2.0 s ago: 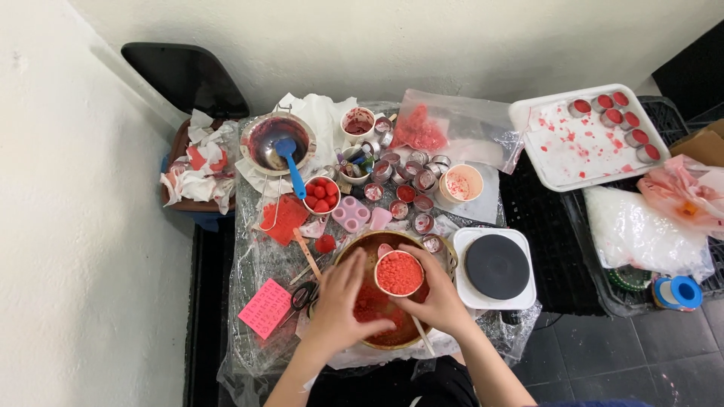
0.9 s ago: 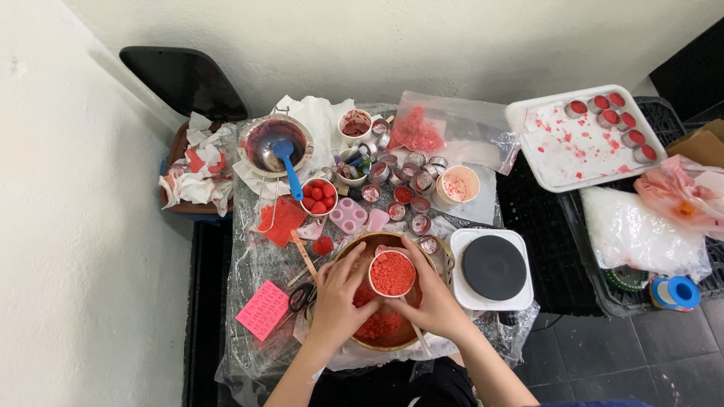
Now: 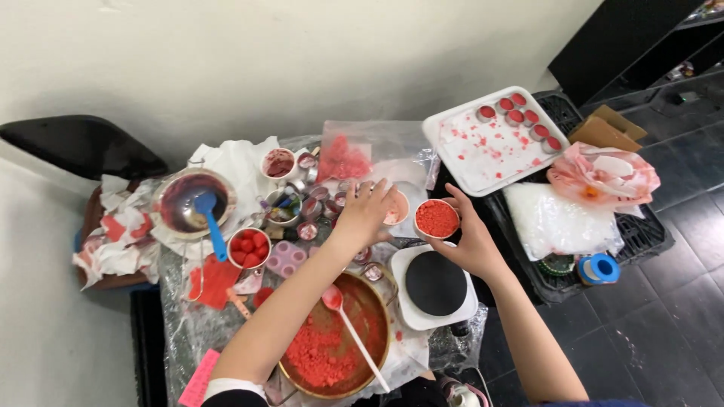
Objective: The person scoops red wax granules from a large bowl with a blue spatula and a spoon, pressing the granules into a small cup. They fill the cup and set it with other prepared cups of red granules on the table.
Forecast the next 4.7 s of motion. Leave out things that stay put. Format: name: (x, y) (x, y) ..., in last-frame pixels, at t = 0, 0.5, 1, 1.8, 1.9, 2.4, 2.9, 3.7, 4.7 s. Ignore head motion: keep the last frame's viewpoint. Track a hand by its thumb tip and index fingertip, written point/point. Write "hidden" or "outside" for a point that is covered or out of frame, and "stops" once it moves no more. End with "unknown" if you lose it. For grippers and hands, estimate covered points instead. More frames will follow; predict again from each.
paper cup full of red granules: (437, 219) (427, 211) (424, 213) (410, 215) stops
white paper cup with wax residue: (395, 208) (391, 205) (370, 208) (343, 222) (331, 231) (256, 324) (252, 335) (256, 333) (267, 335)
long white spoon: (354, 335) (354, 335) (354, 335) (354, 335) (354, 335) (359, 334) (363, 314) (361, 301) (369, 319)
left hand: (388, 235)/(393, 184) (394, 224)/(390, 181) (376, 229)/(371, 182) (354, 244)/(345, 193) (344, 252)/(324, 193) (279, 333)/(199, 304) (280, 335)/(209, 326) (283, 335)/(220, 324) (294, 339)/(235, 326)
right hand: (429, 239)/(450, 183) (422, 230)/(433, 179) (421, 234)/(427, 184) (411, 240)/(418, 185) (410, 252)/(417, 196) (361, 331)/(341, 319) (365, 328)/(356, 324) (366, 302)/(354, 298) (379, 325)/(368, 324)

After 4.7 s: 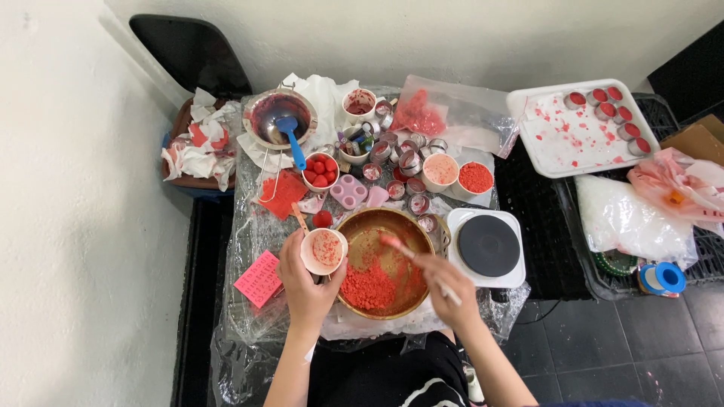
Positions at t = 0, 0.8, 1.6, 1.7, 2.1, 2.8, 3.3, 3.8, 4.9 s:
white paper cup with wax residue: (324, 251) (321, 253) (366, 264) (365, 263) (325, 252) (311, 253) (314, 248) (321, 249) (311, 253)
long white spoon: (416, 263) (415, 292) (421, 273) (418, 273) (399, 250) (393, 265) (413, 289) (423, 274) (381, 234)
left hand: (345, 261)/(300, 232) (343, 258)/(298, 237) (377, 282)/(357, 238) (377, 282)/(356, 236) (346, 268)/(311, 231) (332, 266)/(292, 231) (335, 263)/(295, 227) (339, 267)/(306, 227) (329, 268)/(293, 233)
right hand: (424, 272)/(414, 268) (417, 289)/(406, 290) (437, 283)/(424, 276) (431, 284)/(418, 276) (406, 258)/(396, 246) (402, 271)/(390, 263) (422, 285)/(410, 286) (440, 268)/(423, 270) (386, 223)/(378, 230)

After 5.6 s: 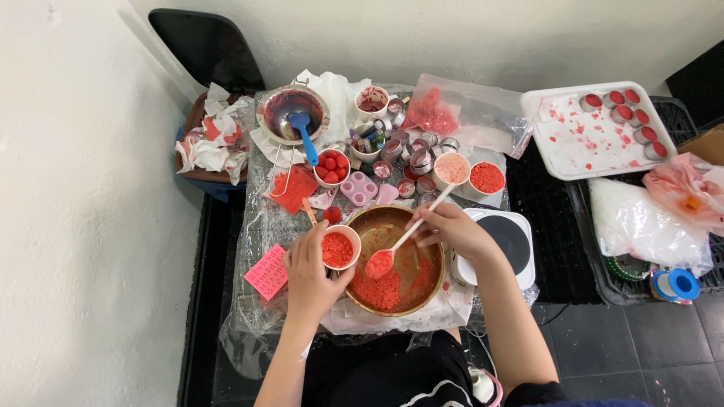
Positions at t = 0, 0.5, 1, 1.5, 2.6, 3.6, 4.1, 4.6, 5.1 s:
white paper cup with wax residue: (339, 248) (359, 251) (353, 246) (355, 250) (348, 246) (356, 255) (340, 241) (337, 240) (375, 254)
long white spoon: (409, 232) (422, 248) (439, 275) (441, 267) (414, 287) (446, 247) (398, 237) (408, 246) (437, 241)
left hand: (352, 267)/(325, 224) (375, 272)/(346, 223) (370, 264)/(336, 222) (371, 268)/(338, 225) (367, 258)/(325, 224) (372, 277)/(339, 226) (358, 254)/(315, 215) (355, 254)/(314, 216) (388, 275)/(359, 222)
right hand: (423, 210)/(414, 218) (430, 251)/(421, 250) (447, 279)/(440, 277) (447, 282)/(439, 267) (427, 282)/(417, 286) (457, 250)/(446, 242) (404, 226)/(393, 233) (420, 227)/(411, 236) (447, 241)/(432, 239)

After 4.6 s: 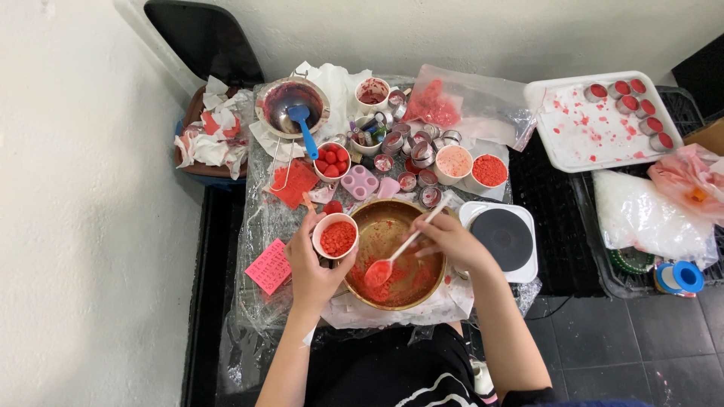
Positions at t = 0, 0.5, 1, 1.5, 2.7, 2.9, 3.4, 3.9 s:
white paper cup with wax residue: (336, 236) (374, 250) (357, 247) (352, 242) (376, 255) (358, 248) (351, 243) (350, 244)
long white spoon: (408, 241) (438, 236) (432, 269) (430, 294) (454, 266) (444, 252) (427, 257) (435, 243)
left hand: (354, 251)/(312, 213) (389, 271)/(358, 218) (374, 266)/(340, 217) (372, 258)/(330, 217) (391, 277)/(359, 224) (377, 268)/(341, 220) (371, 259)/(328, 218) (370, 260)/(328, 219)
right hand: (420, 222)/(411, 230) (448, 236)/(433, 234) (445, 271)/(433, 269) (438, 297)/(429, 294) (466, 275)/(458, 267) (455, 258)/(445, 248) (430, 263)/(421, 252) (440, 251)/(434, 238)

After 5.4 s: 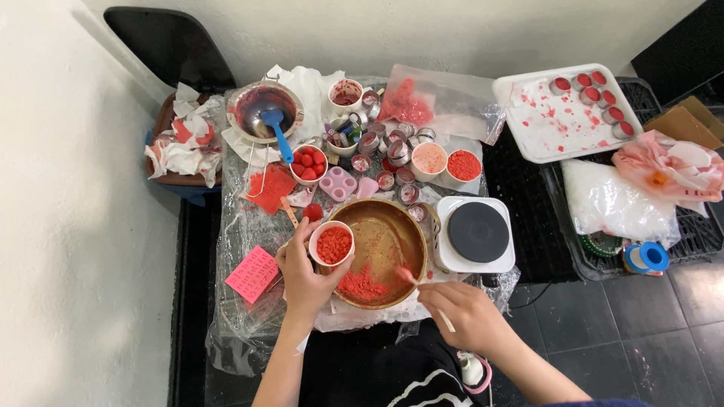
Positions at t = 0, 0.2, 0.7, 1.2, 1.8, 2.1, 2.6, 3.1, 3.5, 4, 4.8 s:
white paper cup with wax residue: (331, 244) (333, 244) (329, 242) (326, 241) (319, 240) (321, 247) (335, 248) (316, 238) (316, 237) (343, 251) (320, 240)
long white spoon: (425, 296) (425, 285) (425, 288) (404, 284) (393, 270) (435, 252) (415, 238) (367, 221) (375, 243) (412, 223) (390, 241)
left hand: (351, 259)/(306, 220) (351, 259)/(306, 220) (350, 257)/(303, 220) (346, 253)/(297, 219) (337, 252)/(288, 218) (342, 262)/(292, 222) (355, 266)/(312, 220) (336, 249)/(285, 216) (337, 249)/(285, 215) (360, 272)/(324, 221) (341, 252)/(290, 217)
right hand: (427, 307)/(422, 297) (427, 296)/(416, 284) (425, 294)/(420, 288) (413, 279)/(404, 278) (404, 265)/(392, 262) (453, 250)/(438, 245) (431, 246)/(423, 236) (368, 217)/(362, 221) (377, 223)/(372, 232) (427, 216)/(417, 215) (393, 249)/(383, 241)

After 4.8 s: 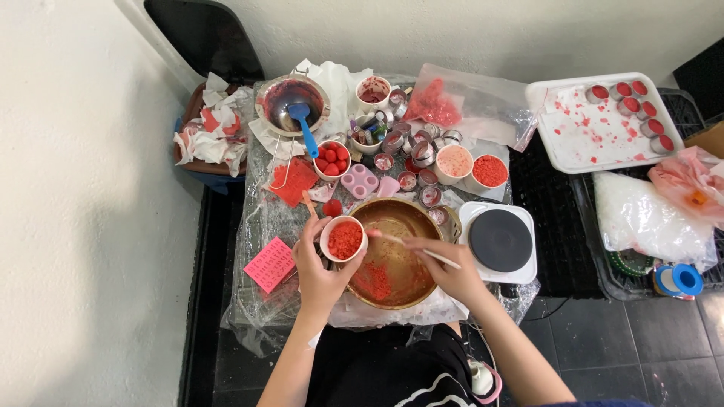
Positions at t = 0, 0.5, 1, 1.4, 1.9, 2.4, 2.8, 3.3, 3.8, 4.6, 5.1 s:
white paper cup with wax residue: (344, 240) (340, 240) (338, 242) (338, 241) (340, 244) (341, 246) (340, 246) (352, 246) (367, 258) (352, 236) (350, 235)
long white spoon: (413, 245) (417, 238) (443, 249) (434, 247) (408, 268) (407, 271) (440, 272) (424, 294) (473, 270) (416, 300) (407, 296)
left hand: (363, 253)/(316, 215) (359, 253)/(314, 217) (357, 256)/(309, 221) (358, 254)/(313, 220) (362, 258)/(318, 227) (362, 259)/(321, 227) (361, 259)/(317, 226) (370, 260)/(324, 225) (382, 279)/(352, 229) (372, 254)/(336, 212) (368, 252)/(329, 212)
right hand: (416, 253)/(406, 244) (423, 244)/(413, 237) (450, 256)/(441, 247) (438, 255)/(429, 245) (408, 273)/(399, 270) (407, 278)/(395, 277) (450, 271)/(439, 272) (445, 289)/(430, 293) (495, 272)/(478, 272) (420, 312)/(410, 301) (410, 308)/(400, 300)

